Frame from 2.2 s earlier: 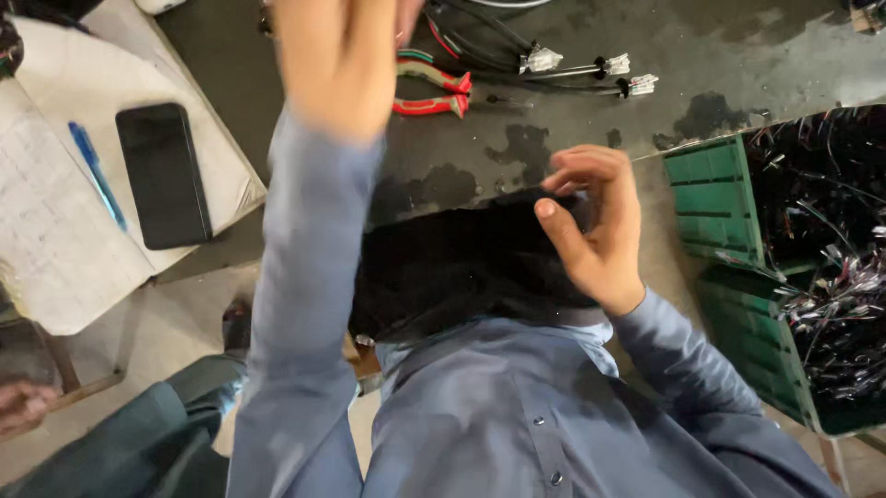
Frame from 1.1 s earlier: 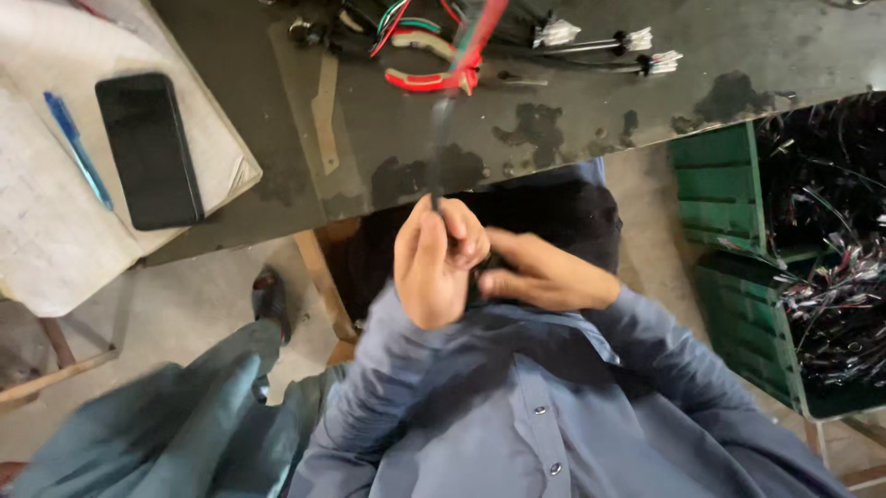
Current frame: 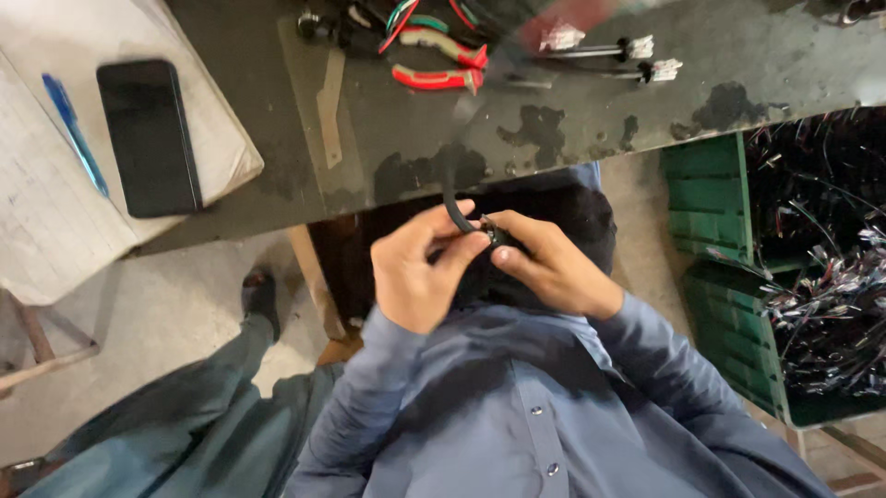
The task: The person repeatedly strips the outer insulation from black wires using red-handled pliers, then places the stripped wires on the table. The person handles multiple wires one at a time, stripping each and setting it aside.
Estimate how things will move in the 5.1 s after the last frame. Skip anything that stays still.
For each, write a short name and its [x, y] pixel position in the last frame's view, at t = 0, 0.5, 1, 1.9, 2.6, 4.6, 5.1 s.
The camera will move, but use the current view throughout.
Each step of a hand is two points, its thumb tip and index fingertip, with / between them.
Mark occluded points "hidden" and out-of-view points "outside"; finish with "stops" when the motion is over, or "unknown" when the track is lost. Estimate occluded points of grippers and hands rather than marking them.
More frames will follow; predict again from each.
red-handled pliers: [461, 68] [461, 68] [461, 68] [445, 194] [479, 250] [470, 76] [470, 76]
black cable with switch and white connector: [451, 155] [449, 135] [403, 182] [520, 92] [423, 168] hidden hidden
left hand: [477, 242]/[464, 207] [482, 243]/[468, 210] [488, 249]/[496, 221] [460, 210]/[449, 192] [481, 266]/[469, 242] [471, 27]/outside unknown
right hand: [491, 257]/[480, 223] [485, 263]/[482, 223] [496, 253]/[504, 233] [544, 210]/[549, 172] [509, 237]/[503, 205] [436, 284]/[455, 258] [394, 458]/[386, 409]

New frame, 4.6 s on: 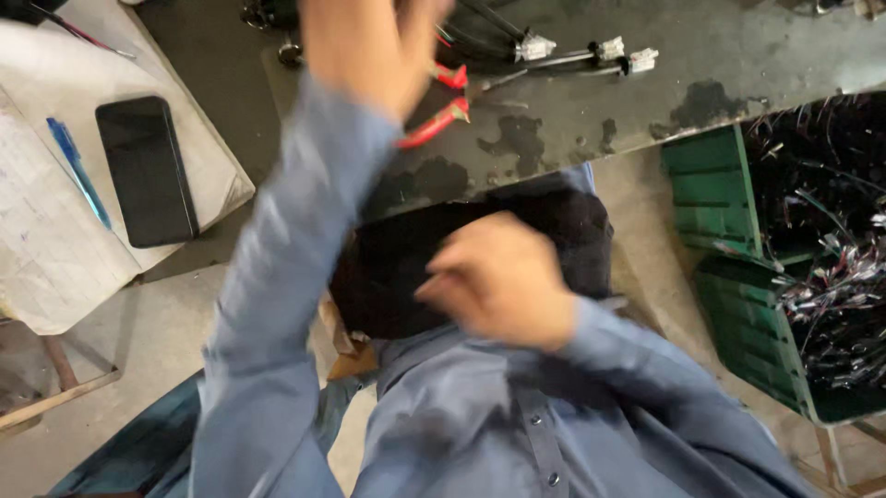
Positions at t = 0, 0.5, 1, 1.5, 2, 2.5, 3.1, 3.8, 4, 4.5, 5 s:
black cable with switch and white connector: hidden hidden [477, 12] [515, 203] [543, 200] [385, 249] [532, 255] [486, 160] [488, 157] [484, 181] [489, 163]
right hand: [427, 294]/[443, 267] [382, 467]/[374, 419] [468, 228]/[475, 197] [495, 271]/[488, 221] [590, 148]/[559, 160] [481, 272]/[477, 249] [666, 159]/[591, 213] [499, 266]/[495, 237] [498, 263]/[495, 233] [497, 265]/[496, 234] [497, 282]/[478, 260]

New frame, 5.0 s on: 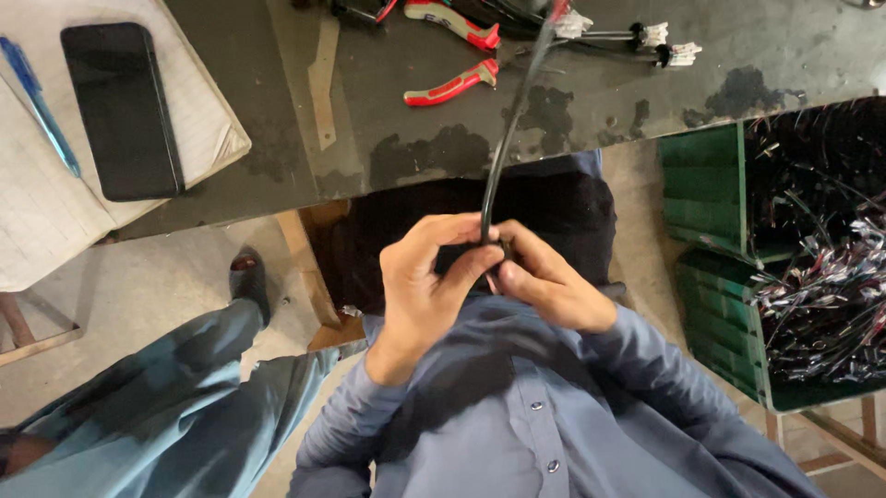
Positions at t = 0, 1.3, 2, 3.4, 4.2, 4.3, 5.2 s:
red-handled pliers: [476, 55] [476, 55] [455, 217] [483, 230] [492, 229] [481, 234] [444, 52]
black cable with switch and white connector: [507, 138] [436, 171] [536, 87] [439, 114] [416, 199] [433, 136] hidden
left hand: [489, 249]/[476, 221] [502, 253]/[509, 235] [477, 245]/[465, 227] [485, 243]/[469, 235] [505, 221]/[495, 198] [492, 244]/[476, 228] outside
right hand: [504, 267]/[483, 242] [514, 258]/[512, 252] [552, 222]/[550, 189] [516, 206]/[520, 185] [524, 267]/[544, 239] [507, 219]/[526, 199] [587, 72]/outside

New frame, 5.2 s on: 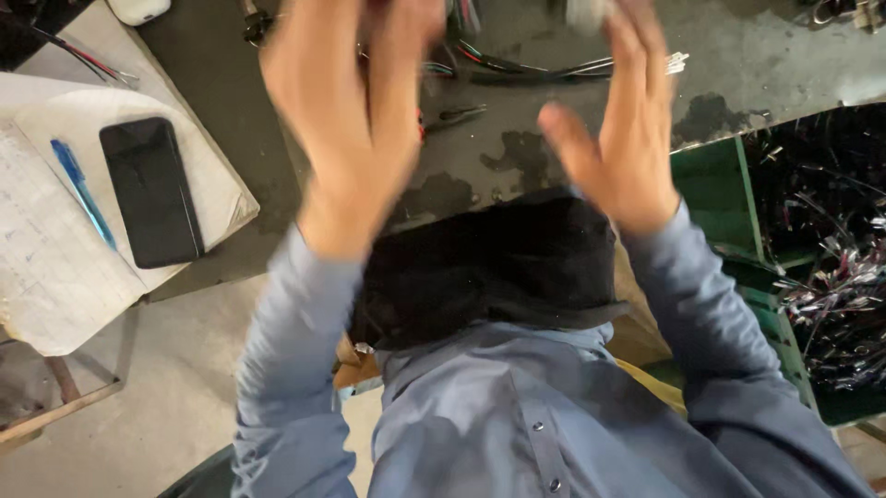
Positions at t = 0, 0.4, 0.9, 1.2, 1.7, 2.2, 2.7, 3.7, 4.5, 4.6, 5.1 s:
red-handled pliers: [424, 126] [424, 126] [424, 126] [424, 126] [424, 126] [424, 126] [424, 126] [424, 126] [424, 126] [424, 126] [473, 295]
black cable with switch and white connector: [408, 21] [365, 140] [358, 234] [332, 275] [495, 243] [406, 199] [418, 177] [402, 208] [411, 241] [429, 163] [460, 136]
black cable with switch and white connector: hidden hidden [478, 222] [528, 99] hidden hidden hidden hidden hidden hidden hidden
left hand: [384, 60]/[384, 37] [379, 163]/[403, 156] [339, 260]/[382, 255] [332, 339]/[361, 309] [468, 267]/[481, 255] [400, 256]/[429, 270] [463, 261]/[458, 240] [470, 264]/[464, 244] [501, 279]/[504, 263] [463, 216]/[446, 163] [505, 317]/[495, 306]
right hand: [542, 123]/[606, 28] [473, 210]/[487, 174] [493, 221]/[491, 190] [575, 66]/[571, 78] [493, 249]/[483, 254] [468, 308]/[461, 275] [479, 274]/[474, 247] [491, 277]/[490, 253] [497, 268]/[483, 258] [513, 234]/[486, 214] [518, 239]/[500, 200]

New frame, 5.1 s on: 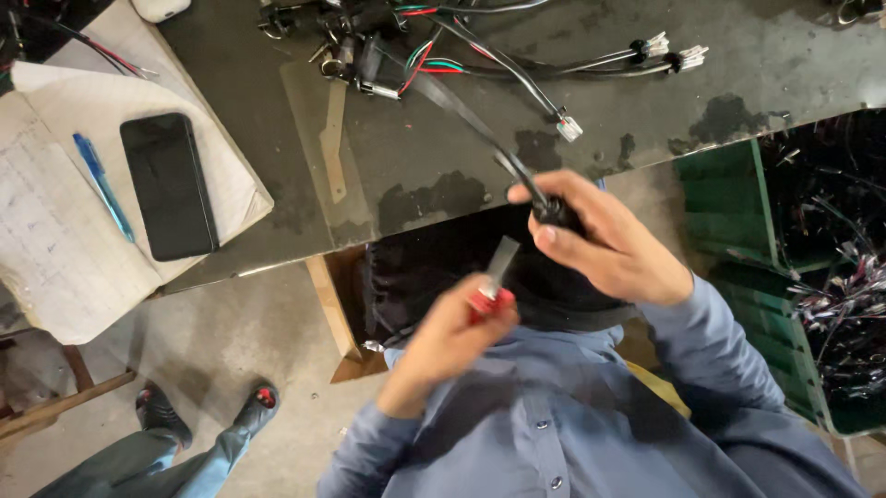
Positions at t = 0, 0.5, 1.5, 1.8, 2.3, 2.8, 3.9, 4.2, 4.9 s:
red-handled pliers: [489, 295] [483, 257] [486, 259] [485, 274] [477, 264] [498, 280] [423, 128] stops
black cable with switch and white connector: [478, 125] [455, 166] [446, 159] [419, 264] [430, 169] [407, 275] hidden hidden hidden
black cable with switch and white connector: [551, 75] [551, 75] [551, 75] [551, 75] [551, 75] [551, 75] [551, 75] [556, 127] [568, 241]
left hand: [519, 313]/[508, 302] [490, 279]/[483, 249] [501, 265]/[484, 254] [503, 263]/[491, 242] [489, 275]/[471, 267] [507, 273]/[506, 250] [412, 96]/[403, 42] [440, 13]/outside [519, 268]/[523, 270]
right hand: [536, 235]/[518, 193] [517, 255]/[515, 197] [503, 250]/[514, 221] [529, 324]/[535, 293] [501, 255]/[515, 233] [530, 343]/[518, 297] [570, 146]/[579, 134] [530, 134]/[556, 67] [544, 246]/[529, 243]

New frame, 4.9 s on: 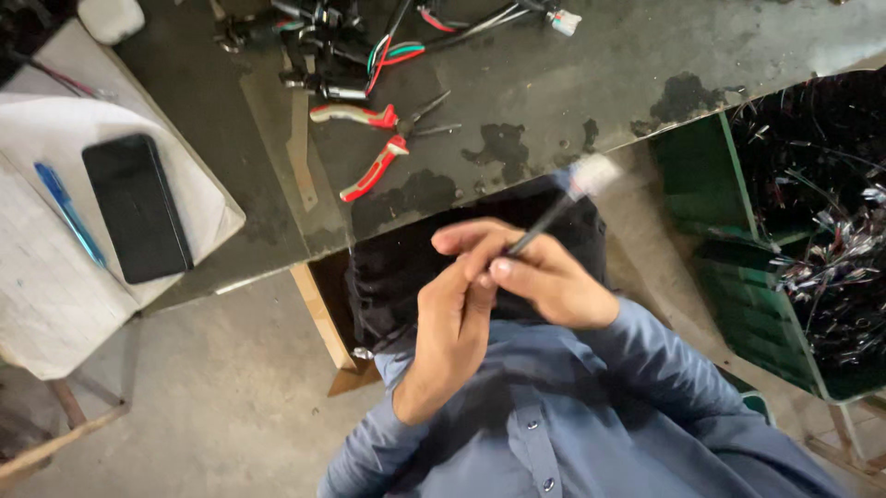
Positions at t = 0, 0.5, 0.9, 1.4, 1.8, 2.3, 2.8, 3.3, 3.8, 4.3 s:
red-handled pliers: [386, 133] [386, 133] [386, 133] [386, 133] [386, 133] [386, 133] [386, 133] [388, 165] [472, 267] [445, 282]
black cable with switch and white connector: [526, 239] [416, 225] [378, 207] [376, 206] [425, 178] [396, 207] [364, 207] [444, 124] [408, 190] [409, 184]
left hand: [485, 269]/[492, 271] [425, 255]/[453, 272] [387, 247]/[424, 265] [399, 239]/[412, 237] [454, 261]/[440, 236] [474, 284]/[466, 250] [469, 282]/[474, 269] [401, 181]/[372, 148] [494, 274]/[482, 258] [462, 288]/[451, 274]
right hand: [502, 246]/[490, 244] [497, 280]/[478, 224] [477, 302]/[463, 293] [464, 276]/[468, 243] [475, 276]/[471, 243] [478, 282]/[475, 255] [484, 279]/[486, 281] [496, 241]/[493, 215] [502, 278]/[486, 240] [482, 266]/[475, 240]

